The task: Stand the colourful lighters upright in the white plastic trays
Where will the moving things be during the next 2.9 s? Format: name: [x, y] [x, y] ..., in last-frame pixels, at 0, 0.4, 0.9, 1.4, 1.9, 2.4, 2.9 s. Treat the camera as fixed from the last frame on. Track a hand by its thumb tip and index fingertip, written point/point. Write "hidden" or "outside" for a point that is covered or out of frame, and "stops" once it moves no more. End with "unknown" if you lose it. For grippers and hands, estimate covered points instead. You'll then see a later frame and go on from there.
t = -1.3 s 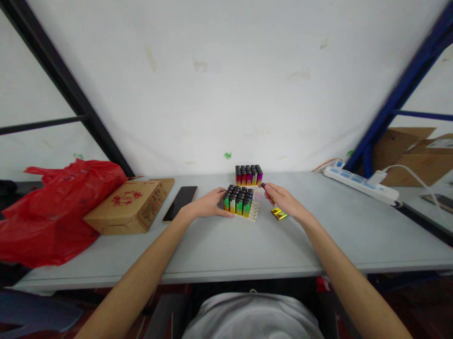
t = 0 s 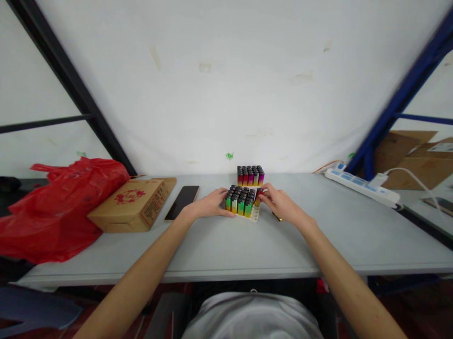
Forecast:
silver and yellow lighter: [280, 211] [280, 211] [280, 211] [274, 201] [289, 187] [272, 187] [271, 191]
right hand: [260, 196]/[258, 193] [260, 200]/[257, 201] [289, 205]/[284, 202] [281, 204]/[283, 202] [284, 176]/[282, 179] [262, 185]/[276, 199] [264, 193]/[275, 202]

